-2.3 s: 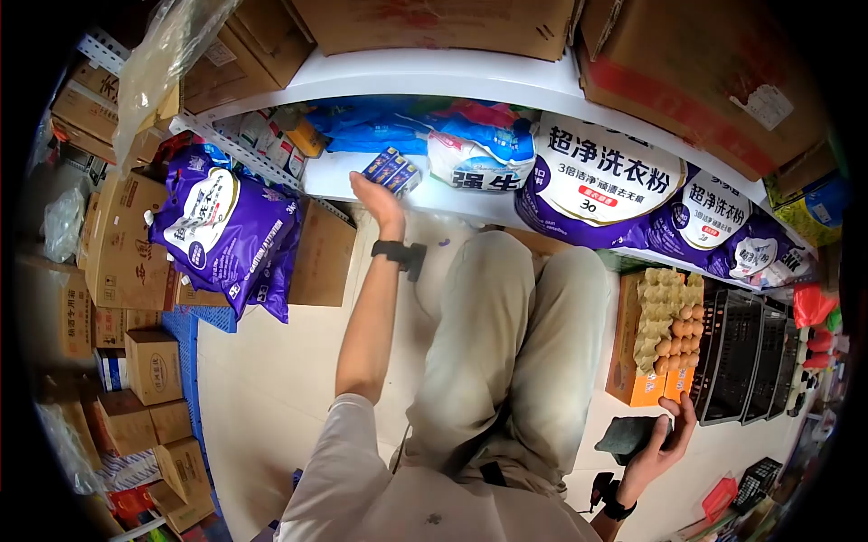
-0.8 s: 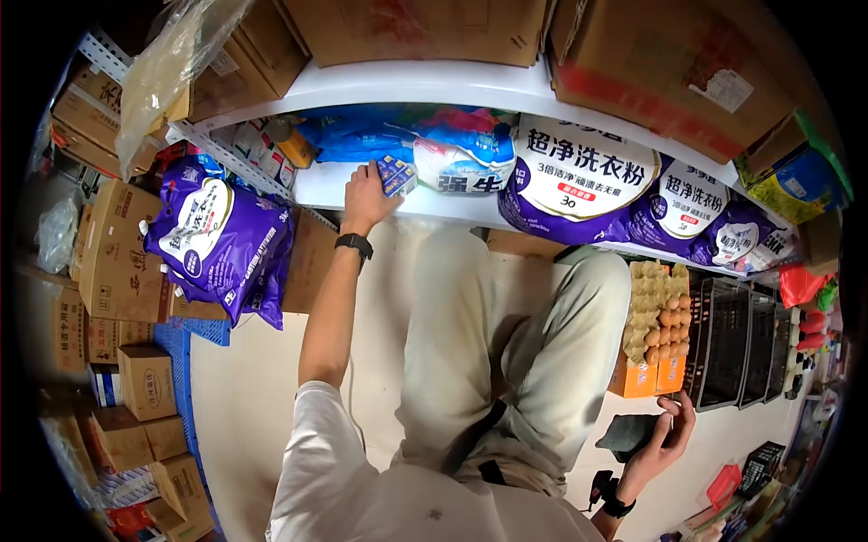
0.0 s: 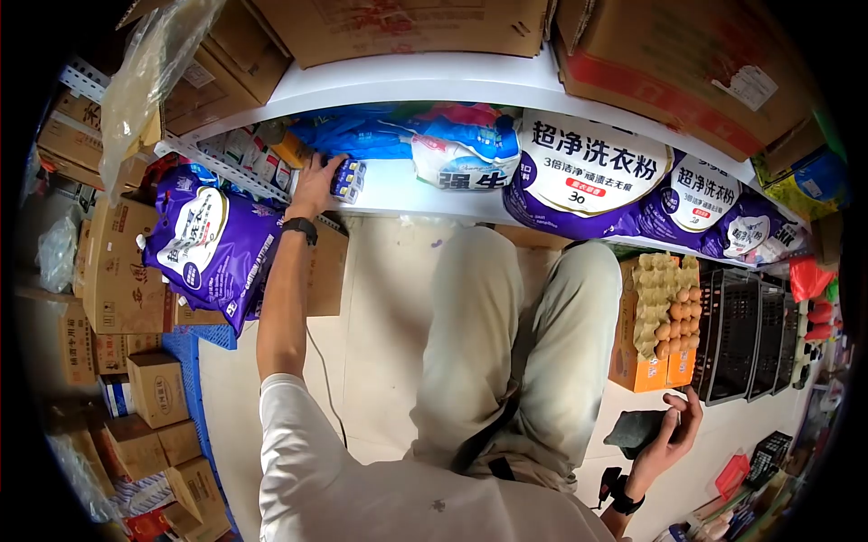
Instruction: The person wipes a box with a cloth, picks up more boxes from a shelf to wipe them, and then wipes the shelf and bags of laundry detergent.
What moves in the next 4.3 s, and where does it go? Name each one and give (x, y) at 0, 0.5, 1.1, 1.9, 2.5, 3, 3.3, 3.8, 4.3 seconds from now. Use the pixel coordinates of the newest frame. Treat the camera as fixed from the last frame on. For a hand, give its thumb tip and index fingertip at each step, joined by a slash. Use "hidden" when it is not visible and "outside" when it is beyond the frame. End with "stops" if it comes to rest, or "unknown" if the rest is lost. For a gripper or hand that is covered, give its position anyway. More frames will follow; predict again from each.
dark green cloth: (636, 431) (652, 428) (597, 294) (559, 271) (559, 247) (579, 252) (610, 220) (601, 231) (599, 223)
left hand: (333, 191)/(343, 152) (332, 193)/(335, 142) (573, 296)/(595, 248) (546, 267)/(543, 256) (545, 245)/(552, 232) (546, 270)/(546, 257) (542, 296)/(538, 289) (542, 303)/(537, 295) (534, 292)/(530, 289)
right hand: (674, 409)/(688, 389) (692, 407)/(707, 387) (605, 246)/(589, 237) (566, 274)/(565, 253) (580, 257)/(580, 232) (585, 235)/(584, 233) (612, 205)/(618, 194) (603, 212)/(615, 200) (606, 203)/(608, 192)

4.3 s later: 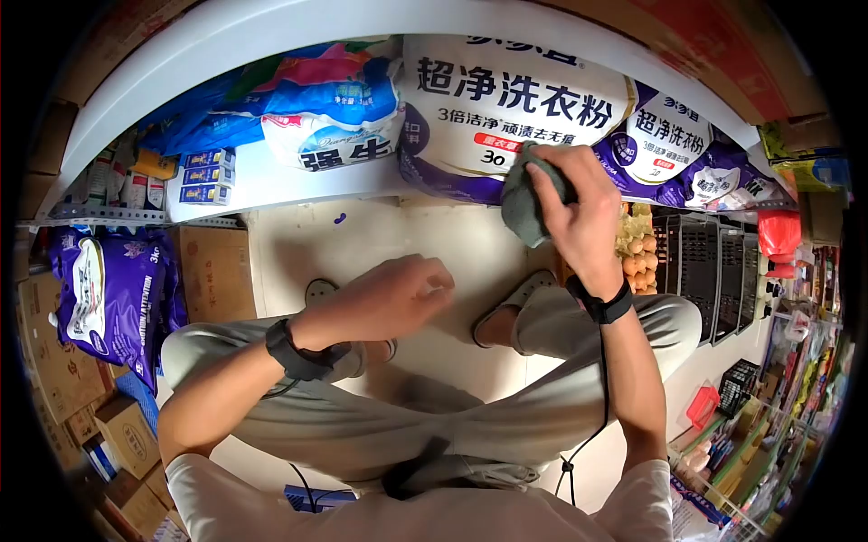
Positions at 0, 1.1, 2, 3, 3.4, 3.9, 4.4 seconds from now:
dark green cloth: (529, 198) (527, 199) (525, 197) (486, 214) (501, 217) (576, 182) (553, 178)
left hand: (446, 298)/(441, 289) (445, 297)/(438, 288) (452, 307)/(444, 301) (448, 312)/(419, 320) (449, 312)/(424, 323) (457, 311)/(435, 326) (456, 310)/(432, 326)
right hand: (538, 168)/(540, 151) (528, 165)/(535, 156) (526, 168)/(534, 161) (486, 182)/(489, 176) (499, 186)/(504, 172) (589, 153)/(597, 137) (558, 145)/(562, 131)

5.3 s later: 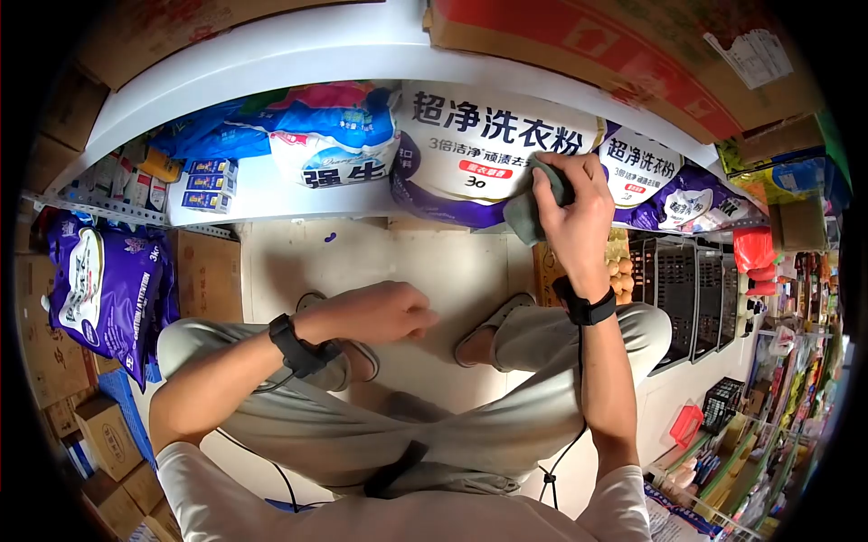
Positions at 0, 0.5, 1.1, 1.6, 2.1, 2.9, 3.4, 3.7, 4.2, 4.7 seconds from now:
dark green cloth: (534, 202) (549, 205) (529, 208) (528, 208) (555, 205) (547, 200) (551, 205) (543, 208) (547, 203) (539, 208)
right hand: (542, 173)/(544, 159) (556, 175)/(560, 162) (534, 179)/(542, 169) (533, 181)/(540, 170) (567, 178)/(573, 165) (560, 172)/(565, 160) (564, 176)/(570, 164) (554, 176)/(561, 163) (558, 173)/(565, 161) (550, 179)/(556, 166)

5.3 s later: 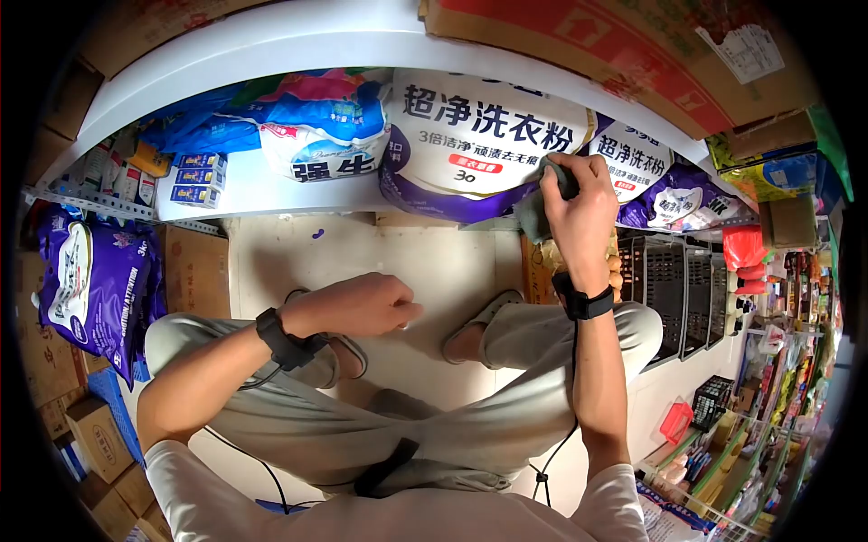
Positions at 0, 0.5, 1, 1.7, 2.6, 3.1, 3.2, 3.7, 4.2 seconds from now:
dark green cloth: (541, 201) (532, 205) (561, 187) (544, 191) (550, 168) (550, 173) (544, 179) (545, 189) (551, 181)
right hand: (550, 170)/(556, 158) (542, 176)/(545, 163) (578, 154)/(590, 146) (555, 148)/(560, 137) (562, 133)/(569, 122) (568, 139)/(574, 129) (557, 144)/(563, 135) (561, 148)/(566, 137) (569, 150)/(574, 143)

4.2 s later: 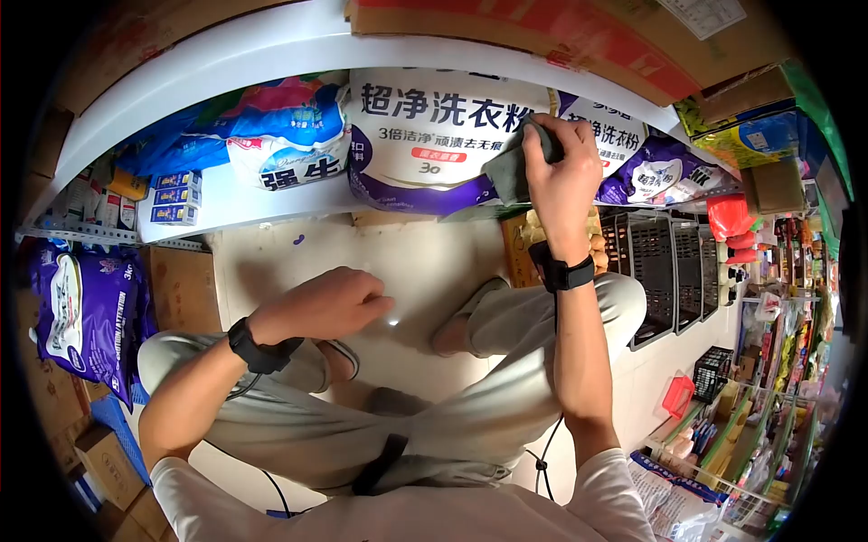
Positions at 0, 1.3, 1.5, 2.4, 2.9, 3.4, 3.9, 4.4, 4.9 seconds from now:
dark green cloth: (515, 164) (458, 176) (461, 177) (485, 169) (451, 159) (429, 153) (459, 152) (437, 152) (437, 163)
left hand: (390, 306)/(360, 312) (382, 303)/(356, 310) (383, 306)/(357, 313) (384, 308)/(356, 314) (385, 310)/(363, 318) (385, 320)/(366, 326) (380, 323)/(357, 330) (387, 325)/(361, 330) (381, 340)/(357, 345)
right hand: (532, 131)/(536, 123) (461, 140)/(468, 128) (467, 134)/(473, 122) (496, 128)/(502, 117) (455, 114)/(462, 101) (429, 107)/(434, 98) (456, 106)/(463, 95) (437, 110)/(445, 102) (438, 118)/(446, 107)

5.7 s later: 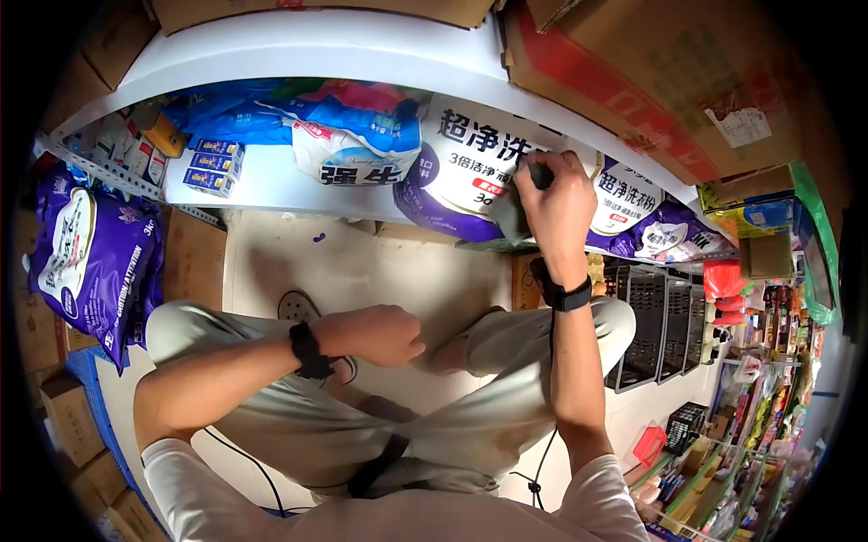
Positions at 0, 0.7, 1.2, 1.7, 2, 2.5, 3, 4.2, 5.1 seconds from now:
dark green cloth: (515, 203) (475, 238) (425, 230) (458, 201) (546, 189) (552, 221) (491, 183) (494, 184) (481, 211)
left hand: (417, 348)/(391, 349) (466, 231)/(458, 213) (416, 198)/(415, 180) (449, 178)/(443, 161) (449, 177)/(461, 136) (457, 183)/(476, 144) (443, 171)/(461, 144) (446, 154)/(454, 136) (446, 151)/(455, 133)
right hand: (525, 166)/(534, 162) (474, 211)/(482, 190) (478, 186)/(488, 151) (470, 200)/(474, 174) (559, 163)/(577, 145) (569, 207)/(577, 191) (494, 149)/(505, 137) (499, 143)/(508, 134) (485, 176)/(493, 167)

